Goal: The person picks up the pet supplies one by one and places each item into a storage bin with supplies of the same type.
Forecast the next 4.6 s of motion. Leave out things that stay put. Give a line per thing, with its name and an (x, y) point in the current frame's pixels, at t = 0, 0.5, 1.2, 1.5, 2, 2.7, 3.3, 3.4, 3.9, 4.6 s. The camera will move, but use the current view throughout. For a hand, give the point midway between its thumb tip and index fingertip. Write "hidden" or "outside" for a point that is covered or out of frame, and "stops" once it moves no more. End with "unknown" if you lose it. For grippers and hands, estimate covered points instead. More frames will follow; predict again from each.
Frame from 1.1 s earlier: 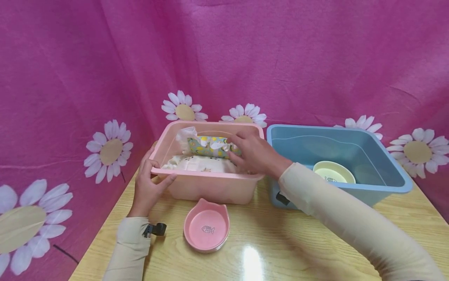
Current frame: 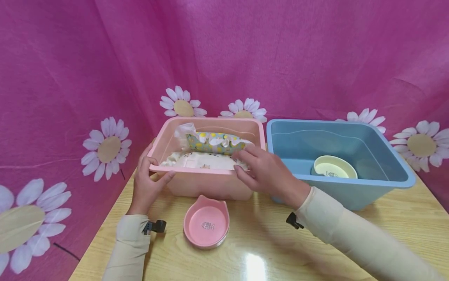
right hand: (237, 163) (233, 180) (231, 198) (228, 200) (227, 203) (227, 205) (220, 202) stops

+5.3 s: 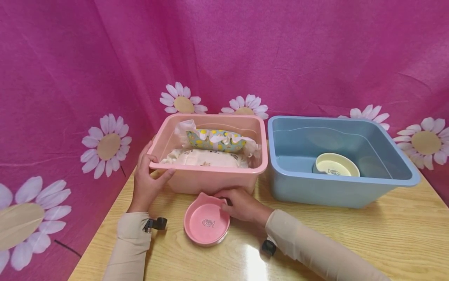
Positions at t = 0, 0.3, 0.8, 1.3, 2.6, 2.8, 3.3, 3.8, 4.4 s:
pink cat-ear pet bowl: (207, 221) (207, 221) (208, 222) (210, 224) (211, 225) (212, 225) (215, 227) (219, 226) (225, 225)
right hand: (219, 200) (223, 203) (225, 205) (225, 205) (226, 207) (226, 207) (228, 207) (232, 205) (237, 204)

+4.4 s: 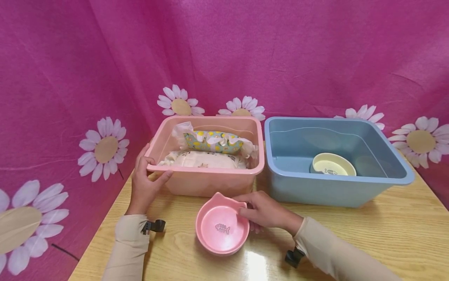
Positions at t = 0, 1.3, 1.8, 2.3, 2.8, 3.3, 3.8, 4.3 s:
pink cat-ear pet bowl: (222, 226) (239, 220) (246, 217) (252, 212) (262, 200) (268, 191) (275, 178) (284, 168)
right hand: (235, 204) (255, 200) (260, 197) (265, 191) (277, 181) (284, 175) (290, 161) (299, 153)

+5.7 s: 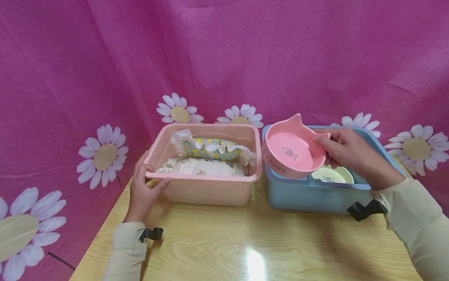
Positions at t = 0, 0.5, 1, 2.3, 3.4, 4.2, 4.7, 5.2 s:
pink cat-ear pet bowl: (295, 148) (297, 142) (298, 139) (298, 135) (296, 148) (293, 157) (293, 160) (293, 161)
right hand: (309, 140) (310, 132) (310, 127) (307, 126) (304, 137) (301, 146) (301, 151) (302, 154)

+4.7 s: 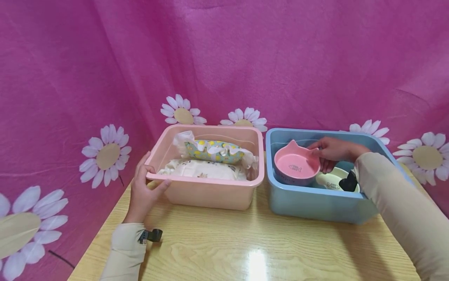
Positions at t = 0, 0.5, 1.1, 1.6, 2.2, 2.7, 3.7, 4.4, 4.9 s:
pink cat-ear pet bowl: (297, 165) (296, 166) (296, 170) (295, 173) (295, 175) (295, 176) (291, 178) stops
right hand: (305, 156) (306, 158) (306, 164) (305, 166) (303, 167) (306, 167) (303, 164) (300, 155) (301, 152)

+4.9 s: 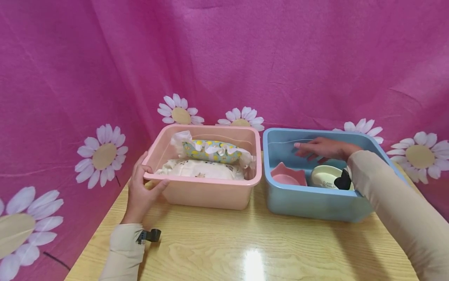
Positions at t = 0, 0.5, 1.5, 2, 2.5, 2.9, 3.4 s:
right hand: (298, 151) (300, 146) (304, 142) (307, 142) (310, 145) (312, 145) (313, 146)

